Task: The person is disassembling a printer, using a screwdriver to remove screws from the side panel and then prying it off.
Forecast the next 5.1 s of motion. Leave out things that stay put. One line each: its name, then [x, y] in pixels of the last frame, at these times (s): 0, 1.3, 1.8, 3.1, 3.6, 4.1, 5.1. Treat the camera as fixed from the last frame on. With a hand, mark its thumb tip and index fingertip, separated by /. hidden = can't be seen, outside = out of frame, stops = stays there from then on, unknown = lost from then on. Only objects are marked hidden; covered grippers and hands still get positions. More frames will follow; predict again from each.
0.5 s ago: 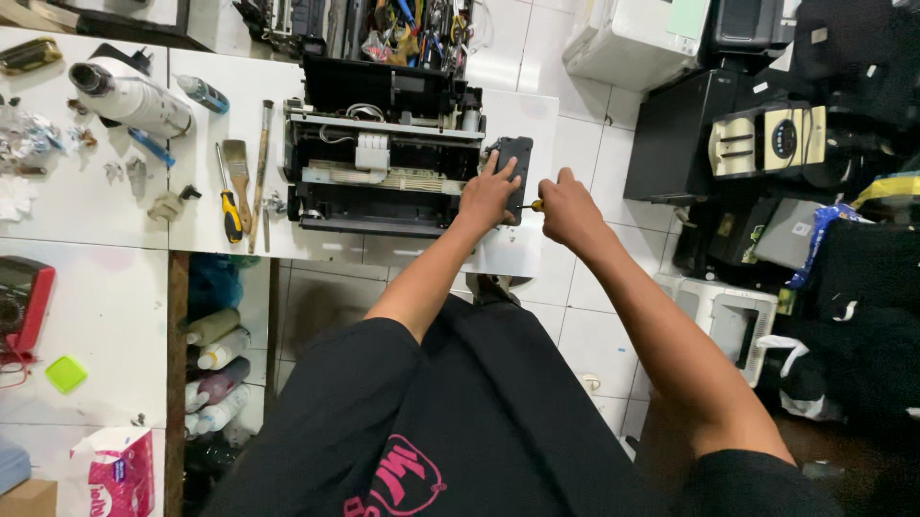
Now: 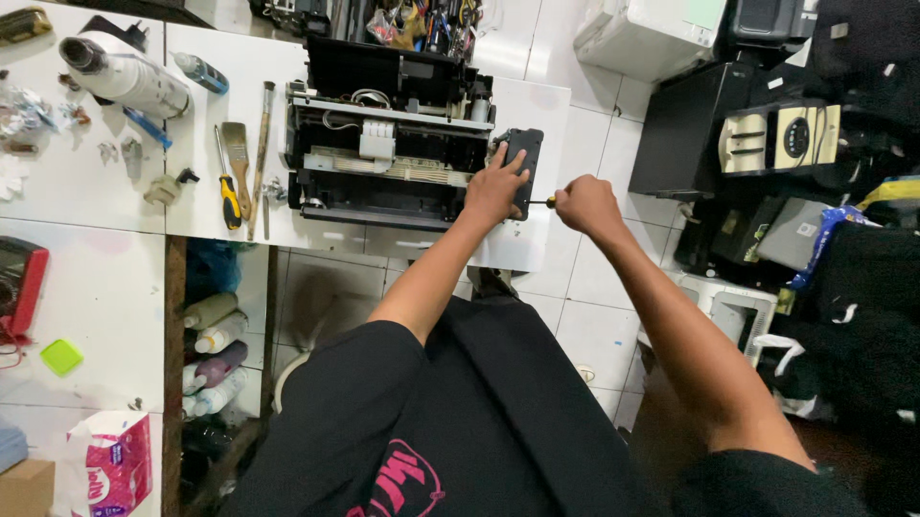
yellow and black screwdriver: [551, 203] [544, 206] [533, 205] [531, 203] [552, 203] [539, 208] [554, 202]
right hand: [559, 195]/[564, 205] [558, 216]/[555, 197] [539, 214]/[546, 217] [555, 211]/[546, 210] [553, 210]/[556, 196] [542, 210]/[545, 208] [564, 215]/[564, 192]

